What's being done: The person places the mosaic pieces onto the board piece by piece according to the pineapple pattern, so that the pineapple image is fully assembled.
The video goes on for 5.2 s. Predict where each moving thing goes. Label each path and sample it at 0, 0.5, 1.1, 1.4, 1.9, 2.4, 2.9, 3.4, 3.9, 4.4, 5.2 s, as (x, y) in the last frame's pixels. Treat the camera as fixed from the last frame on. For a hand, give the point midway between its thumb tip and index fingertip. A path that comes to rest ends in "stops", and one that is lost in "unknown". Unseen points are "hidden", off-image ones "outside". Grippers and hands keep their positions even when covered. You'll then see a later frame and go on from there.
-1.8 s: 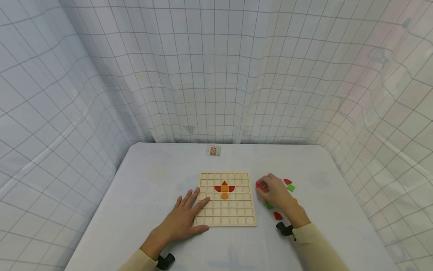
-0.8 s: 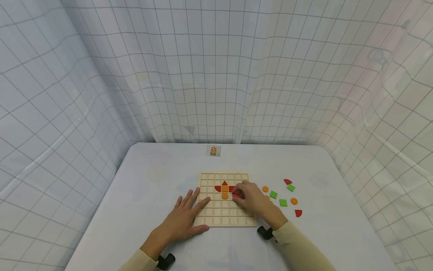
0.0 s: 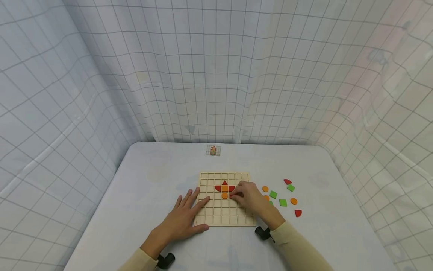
red quarter-circle piece: (288, 181) (288, 181) (288, 181) (288, 181) (288, 181) (287, 182) (287, 182) (284, 181) (273, 181) (257, 185) (226, 193)
right hand: (223, 197) (223, 197) (237, 189) (250, 183) (272, 179) (277, 182) (277, 184) (274, 183) (264, 183) (248, 187) (218, 194)

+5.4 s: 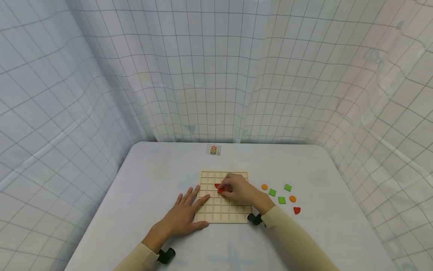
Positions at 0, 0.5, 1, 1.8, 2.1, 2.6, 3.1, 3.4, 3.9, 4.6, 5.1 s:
right hand: (213, 192) (210, 193) (209, 195) (211, 195) (215, 194) (227, 191) (246, 189) (255, 194) (262, 203) stops

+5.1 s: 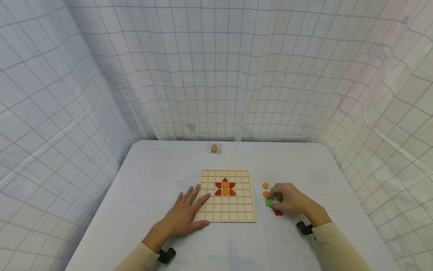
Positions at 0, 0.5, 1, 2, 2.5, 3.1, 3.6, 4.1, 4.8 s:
green square piece: (269, 202) (262, 199) (246, 199) (227, 200) stops
right hand: (262, 203) (257, 200) (239, 199) (220, 203) (216, 203) (228, 196) (246, 192) (258, 193) (261, 195)

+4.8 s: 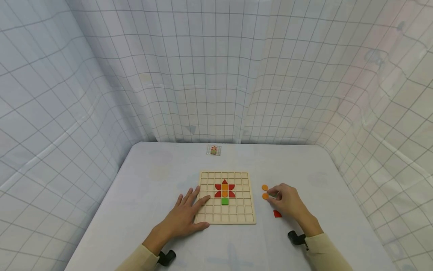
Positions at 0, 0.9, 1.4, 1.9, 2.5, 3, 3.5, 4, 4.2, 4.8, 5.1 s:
orange round piece: (265, 196) (260, 196) (256, 198) (242, 202) (235, 203) stops
right hand: (261, 197) (254, 198) (248, 199) (236, 203) (228, 204) (226, 204) (226, 204) (228, 202) (234, 199) (255, 188) (259, 189)

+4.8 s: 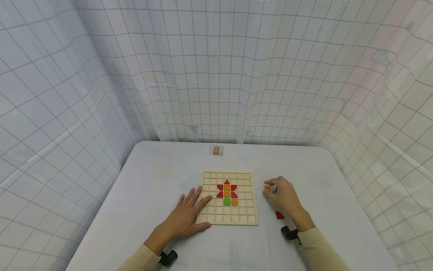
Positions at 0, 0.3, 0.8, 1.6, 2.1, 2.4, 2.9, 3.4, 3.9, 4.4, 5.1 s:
orange round piece: (267, 188) (267, 188) (267, 189) (260, 189) (245, 195) (235, 198) (227, 202) (223, 202) (220, 202) stops
right hand: (257, 189) (261, 190) (260, 190) (254, 190) (239, 196) (229, 199) (219, 202) (215, 203) (212, 204) (212, 204) (220, 205)

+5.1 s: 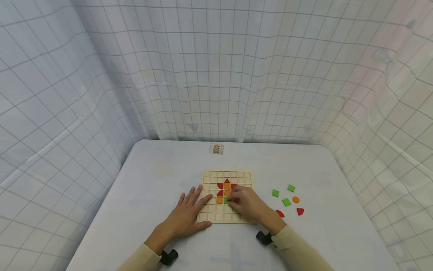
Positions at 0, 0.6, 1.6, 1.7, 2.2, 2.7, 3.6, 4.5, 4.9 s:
orange round piece: (296, 199) (296, 199) (296, 199) (296, 199) (296, 199) (296, 198) (272, 197) (238, 207) (232, 207)
right hand: (220, 203) (237, 200) (278, 198) (282, 200) (286, 202) (287, 198) (264, 198) (229, 208) (222, 210)

